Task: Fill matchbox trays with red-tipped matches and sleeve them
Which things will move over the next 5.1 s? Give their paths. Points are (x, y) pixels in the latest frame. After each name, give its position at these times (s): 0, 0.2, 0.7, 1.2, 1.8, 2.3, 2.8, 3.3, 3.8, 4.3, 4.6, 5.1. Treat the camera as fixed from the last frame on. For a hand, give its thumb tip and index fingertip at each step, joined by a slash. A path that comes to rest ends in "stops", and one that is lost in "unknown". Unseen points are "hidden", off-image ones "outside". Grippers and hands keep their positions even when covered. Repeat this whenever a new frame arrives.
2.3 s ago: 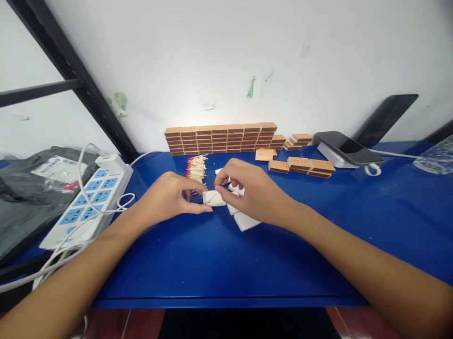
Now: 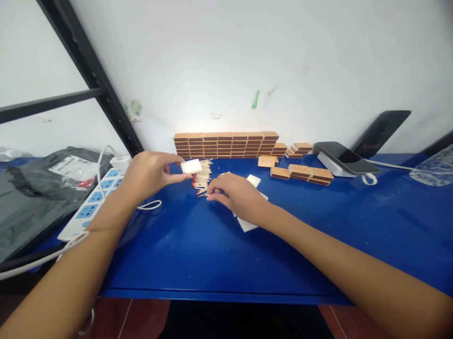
white matchbox tray: (191, 167) (194, 170) (200, 176) (199, 175) (199, 177) (200, 175) (200, 181) (204, 186) (208, 189) (196, 179) (192, 175) (193, 176)
few red-tipped matches: hidden hidden (204, 196) (203, 196) (205, 203) (203, 201) (205, 203) (211, 188) (209, 189) hidden hidden hidden
left hand: (190, 174)/(182, 164) (192, 177)/(185, 166) (200, 184)/(194, 173) (199, 183)/(193, 172) (199, 185)/(192, 173) (199, 184)/(192, 174) (197, 191)/(194, 177) (199, 197)/(199, 179) (206, 201)/(203, 183) (196, 190)/(188, 176) (189, 186)/(184, 173) (191, 187)/(185, 175)
right hand: (208, 196)/(210, 198) (201, 199)/(204, 201) (205, 195)/(203, 193) (208, 196)/(201, 197) (215, 204)/(212, 202) (208, 201)/(210, 201) (209, 201)/(214, 205) (216, 186)/(221, 189) (214, 185)/(218, 188) (213, 183)/(214, 187) (206, 194)/(209, 195) (213, 197)/(216, 201)

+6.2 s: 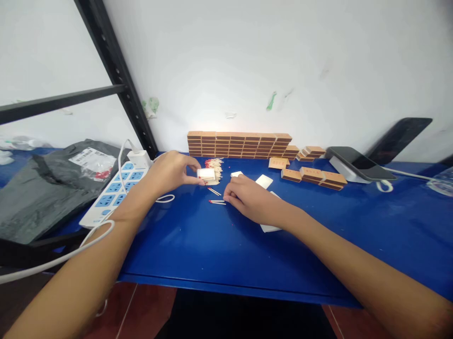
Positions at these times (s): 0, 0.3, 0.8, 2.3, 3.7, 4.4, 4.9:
right hand: (226, 195)/(228, 203) (223, 191)/(224, 196) (224, 196)/(226, 202) (219, 187)/(221, 189) (215, 186)/(214, 185) (216, 186)/(218, 191) (220, 185)/(222, 189)

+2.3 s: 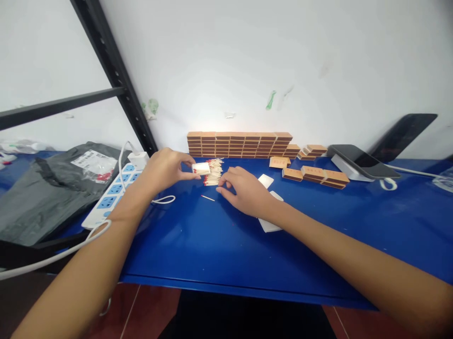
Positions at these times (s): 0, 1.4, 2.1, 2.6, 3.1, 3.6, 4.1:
white matchbox tray: (201, 169) (202, 170) (203, 172) (203, 174) (204, 174) (203, 174) (215, 182)
few red-tipped matches: hidden (210, 187) (209, 188) (214, 190) (213, 193) (215, 189) (216, 180)
left hand: (199, 178)/(194, 168) (199, 180)/(195, 169) (199, 181)/(195, 168) (199, 183)/(195, 170) (200, 183)/(195, 171) (201, 183)/(196, 172) (215, 192)/(209, 180)
right hand: (219, 188)/(221, 190) (215, 186)/(214, 186) (216, 186)/(218, 192) (219, 186)/(222, 190) (219, 190)/(219, 192) (221, 185)/(223, 190) (222, 177)/(224, 179)

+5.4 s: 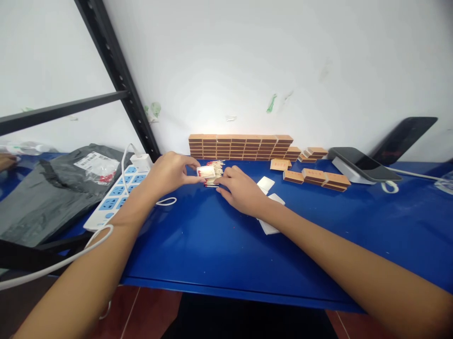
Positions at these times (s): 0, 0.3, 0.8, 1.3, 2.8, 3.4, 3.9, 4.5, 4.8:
white matchbox tray: (206, 171) (205, 172) (206, 172) (205, 173) (215, 180) (214, 180) (205, 173) stops
left hand: (203, 181)/(198, 170) (203, 182)/(198, 170) (203, 181)/(198, 171) (202, 183)/(198, 171) (214, 191)/(208, 179) (214, 191)/(208, 180) (203, 181)/(197, 171) stops
right hand: (218, 187)/(215, 185) (218, 188)/(216, 188) (217, 188)/(218, 192) (219, 188)/(220, 192) (221, 179)/(222, 179) (220, 181)/(222, 182) (218, 187)/(215, 188) (215, 190)/(212, 189) (212, 191)/(210, 187)

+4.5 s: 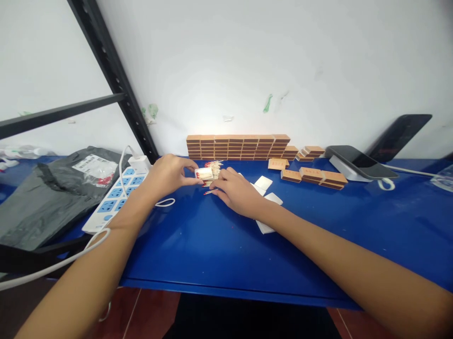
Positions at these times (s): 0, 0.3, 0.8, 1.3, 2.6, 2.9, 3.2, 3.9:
few red-tipped matches: (210, 192) (209, 192) (210, 193) (212, 192) (214, 196) (214, 194) (213, 175) hidden
left hand: (200, 183)/(196, 171) (201, 182)/(195, 171) (200, 183)/(196, 171) (201, 183)/(196, 172) (204, 185)/(197, 174) (203, 184)/(196, 174) (208, 189)/(202, 177) (208, 186)/(201, 175)
right hand: (214, 190)/(211, 190) (211, 191)/(208, 187) (215, 189)/(216, 193) (212, 194)/(216, 189) (219, 193)/(220, 197) (218, 191)/(221, 193) (219, 182)/(222, 183) (218, 178)/(219, 177)

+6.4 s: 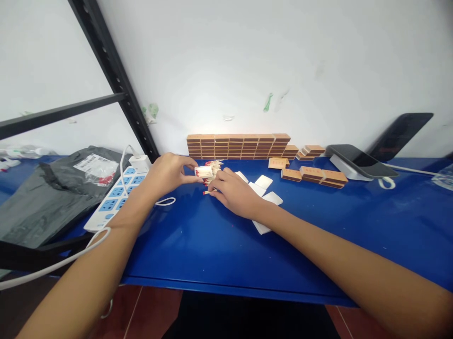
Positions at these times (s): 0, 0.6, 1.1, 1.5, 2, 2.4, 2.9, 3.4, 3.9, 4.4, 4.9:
white matchbox tray: (204, 171) (209, 178) (216, 184) (204, 171) (204, 173) (204, 175) (216, 184) (206, 171) stops
few red-tipped matches: (208, 192) (210, 177) (215, 182) hidden hidden hidden hidden hidden hidden hidden hidden
left hand: (200, 180)/(196, 170) (208, 186)/(202, 175) (216, 193)/(211, 182) (201, 180)/(196, 170) (201, 181)/(197, 171) (202, 183)/(197, 173) (215, 194)/(210, 183) (207, 181)/(199, 173) (203, 179)/(196, 172) stops
right hand: (209, 191)/(210, 193) (216, 180)/(216, 185) (218, 178)/(219, 182) (213, 188)/(216, 187) (216, 187)/(217, 190) (217, 186)/(220, 190) (219, 179)/(220, 182) (219, 179)/(219, 182) (216, 184)/(215, 189) stops

